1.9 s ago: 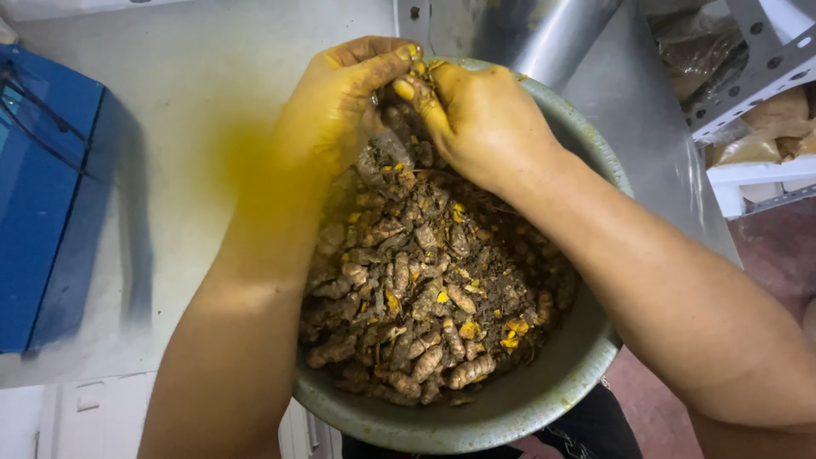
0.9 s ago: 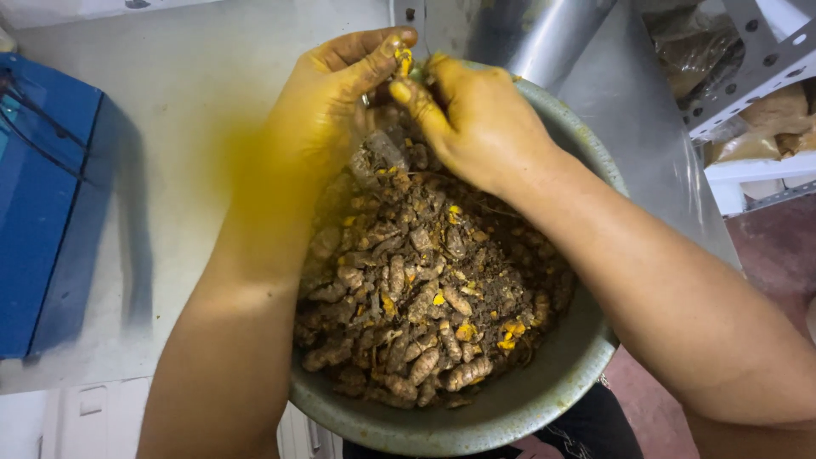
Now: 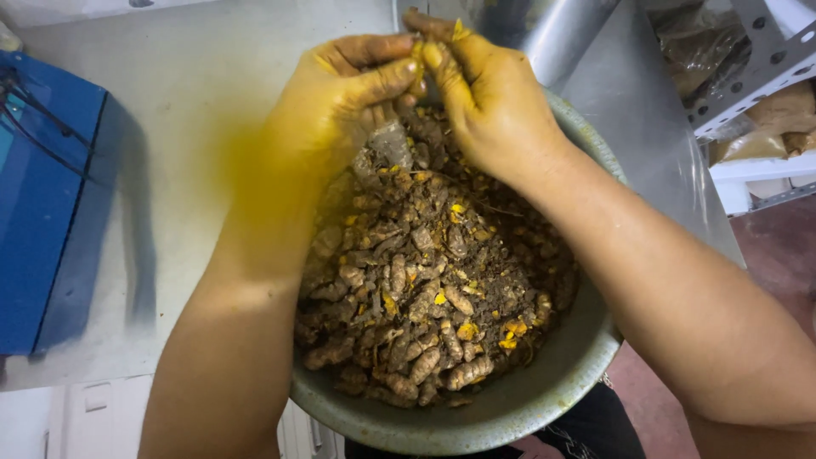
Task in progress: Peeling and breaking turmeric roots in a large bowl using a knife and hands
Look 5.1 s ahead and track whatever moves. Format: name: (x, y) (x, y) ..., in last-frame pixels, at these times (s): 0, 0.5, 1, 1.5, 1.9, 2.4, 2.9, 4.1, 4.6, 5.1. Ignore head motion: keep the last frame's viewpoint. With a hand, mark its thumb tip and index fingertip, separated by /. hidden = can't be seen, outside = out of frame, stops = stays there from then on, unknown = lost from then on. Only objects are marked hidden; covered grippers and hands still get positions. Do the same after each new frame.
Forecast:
kitchen knife: (426, 51) (429, 40) (497, 178) (506, 176) (484, 172) (498, 181) (478, 125) (423, 65) stops
small turmeric piece: (417, 54) (419, 62) (406, 34) hidden hidden hidden hidden hidden hidden hidden
turmeric root: hidden hidden hidden hidden hidden (411, 95) (371, 91) (411, 67) (409, 72) (406, 73)
left hand: (409, 75)/(409, 45) (408, 79)/(410, 48) (411, 49)/(403, 7) (497, 92)/(493, 95) (418, 228)/(428, 236) (440, 132)/(448, 112) (388, 63)/(399, 56) (405, 70)/(406, 48) (405, 69)/(404, 55) (401, 71)/(396, 58)
right hand: (429, 54)/(412, 19) (431, 51)/(411, 24) (415, 89)/(415, 90) (425, 111)/(437, 78) (432, 74)/(465, 106) (447, 158)/(462, 97) (465, 98)/(455, 86) (399, 93)/(444, 71) (399, 95)/(446, 73) (406, 96)/(446, 73)

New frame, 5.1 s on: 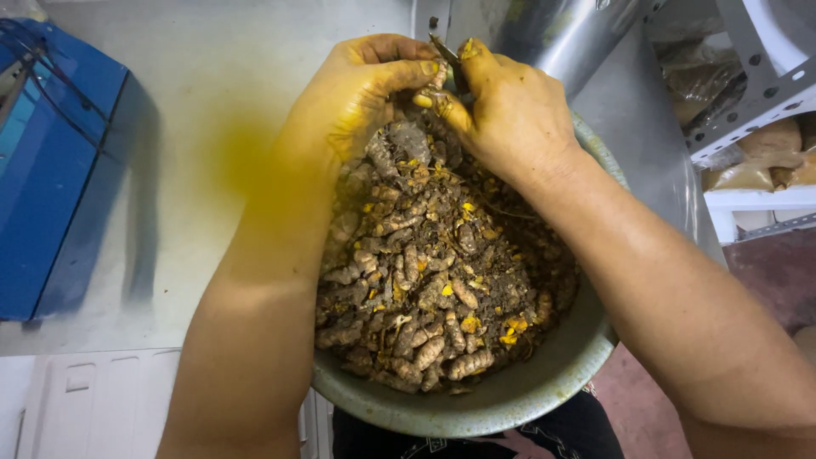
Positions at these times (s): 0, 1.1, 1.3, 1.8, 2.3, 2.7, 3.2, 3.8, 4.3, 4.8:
kitchen knife: (454, 66) (448, 81) (451, 77) (440, 81) (455, 67) (453, 76) stops
right hand: (434, 97)/(473, 80) (425, 101)/(470, 100) (424, 95)/(470, 93) (430, 97)/(459, 98) (428, 93)/(473, 87) (425, 95)/(470, 100) (419, 101)/(468, 101) (422, 98)/(466, 103) (423, 94)/(468, 95) (426, 96)/(470, 104)

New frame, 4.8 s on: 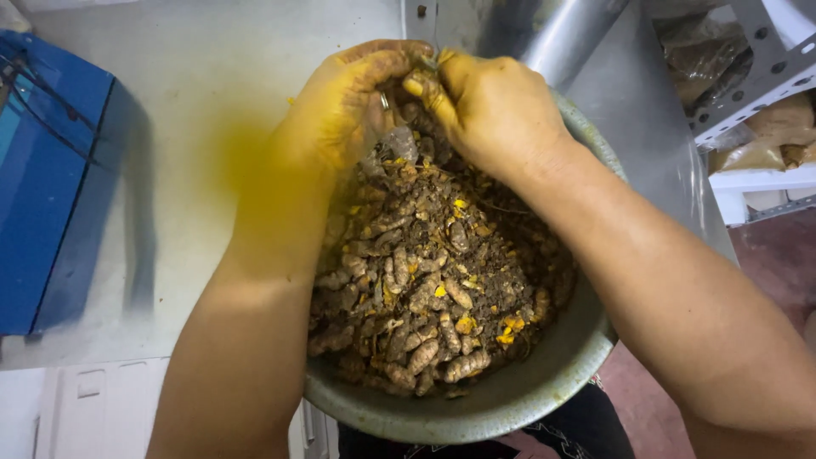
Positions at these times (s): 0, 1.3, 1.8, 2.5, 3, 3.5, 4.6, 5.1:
kitchen knife: (430, 62) (428, 65) (443, 49) (439, 53) (426, 68) (427, 52) (427, 45) (424, 35)
turmeric root: (418, 64) (418, 56) (419, 53) (424, 63) (416, 54) (409, 27) (417, 35) (420, 40)
left hand: (412, 62)/(422, 52) (417, 63)/(427, 40) (414, 51)/(422, 31) (417, 55)/(425, 46) (410, 54)/(415, 45) (395, 34)/(406, 17) (410, 48)/(418, 33) (411, 52)/(414, 38)
right hand: (409, 88)/(457, 93) (419, 86)/(451, 91) (409, 84)/(454, 64) (407, 80)/(458, 74) (410, 81)/(449, 99) (422, 66)/outside (427, 60)/outside (431, 53)/(417, 15)

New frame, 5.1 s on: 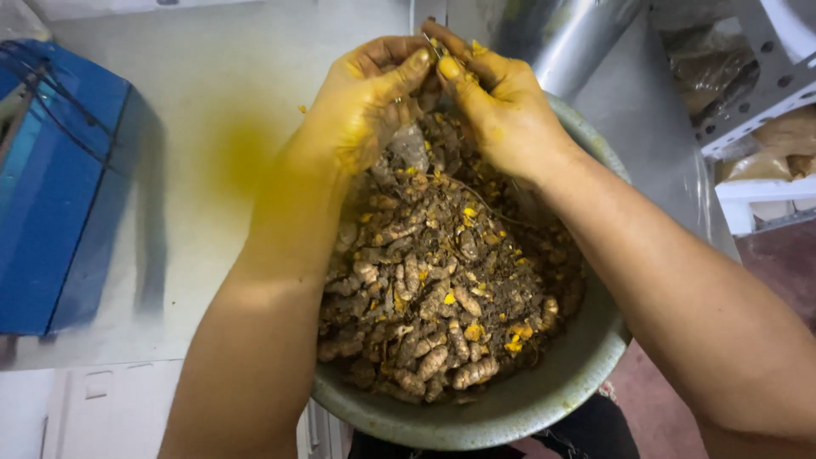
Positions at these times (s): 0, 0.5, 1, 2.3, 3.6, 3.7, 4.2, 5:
kitchen knife: (435, 48) (452, 29) (456, 31) (440, 49) (450, 32) (449, 30) (437, 44) (451, 47)
turmeric root: (431, 54) (419, 54) (408, 54) (434, 48) (439, 59) (440, 59) (435, 53) (443, 37)
left hand: (422, 65)/(425, 51) (416, 71)/(408, 40) (404, 61)/(406, 31) (425, 59)/(421, 39) (438, 64)/(418, 40) (438, 63)/(420, 39) (434, 62)/(419, 39) (438, 43)/(442, 29)
right hand: (442, 66)/(429, 29) (461, 51)/(446, 33) (456, 47)/(445, 70) (442, 63)/(429, 31) (452, 48)/(434, 47) (455, 45)/(439, 54) (446, 57)/(426, 40) (447, 60)/(446, 18)

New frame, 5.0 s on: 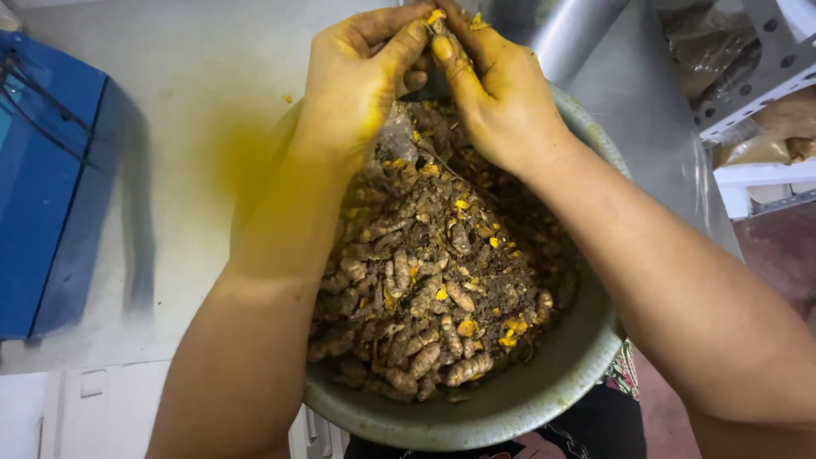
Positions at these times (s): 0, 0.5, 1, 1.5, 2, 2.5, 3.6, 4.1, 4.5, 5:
kitchen knife: (442, 32) (450, 41) (451, 16) (460, 34) (508, 166) (499, 159) (441, 22) (438, 28) (429, 30) (446, 16)
turmeric root: (435, 20) (436, 26) (439, 33) (410, 25) (411, 25) (407, 24) (434, 24) (428, 28) (430, 24) (441, 30)
left hand: (429, 27)/(433, 12) (427, 35)/(434, 28) (425, 33)/(438, 39) (408, 24)/(406, 18) (401, 16)/(408, 23) (412, 28)/(393, 24) (436, 36)/(431, 17) (422, 35)/(420, 25) (427, 44)/(419, 19) (444, 38)/(435, 22)
right hand: (438, 46)/outside (444, 54)/(438, 18) (452, 35)/(438, 36) (464, 29)/(450, 64) (456, 40)/(433, 52) (447, 62)/(462, 55) (448, 40)/(436, 7) (443, 45)/(432, 12) (439, 52)/(433, 9) (451, 32)/(435, 15)

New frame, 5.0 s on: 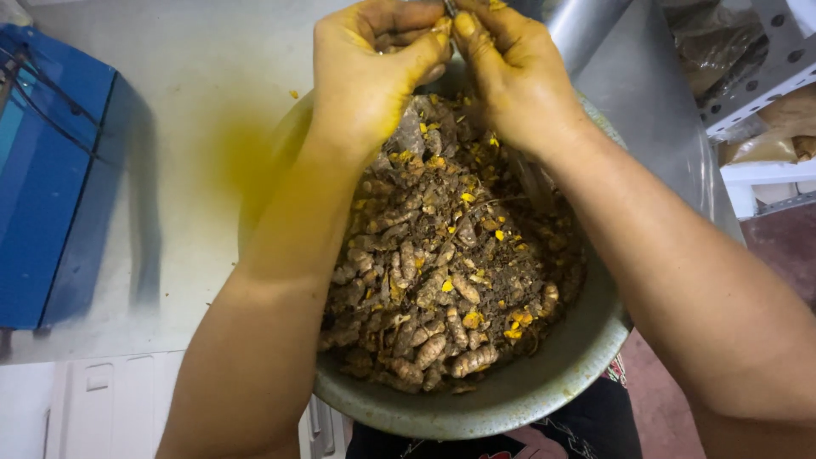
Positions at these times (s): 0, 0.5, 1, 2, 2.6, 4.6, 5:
kitchen knife: (451, 10) (441, 24) (453, 2) (498, 149) (503, 147) (519, 115) (496, 87)
turmeric root: (446, 24) (431, 11) (448, 22) hidden hidden hidden hidden
left hand: (450, 32)/(440, 16) (421, 19)/(424, 12) (443, 29)/(442, 21) outside (439, 86)/(436, 68) unknown
right hand: (456, 26)/(440, 9) (449, 43)/(441, 3) (460, 25)/outside (440, 115)/(442, 91) (446, 98)/(446, 105) (463, 13)/(479, 51) (433, 64)/(445, 66)

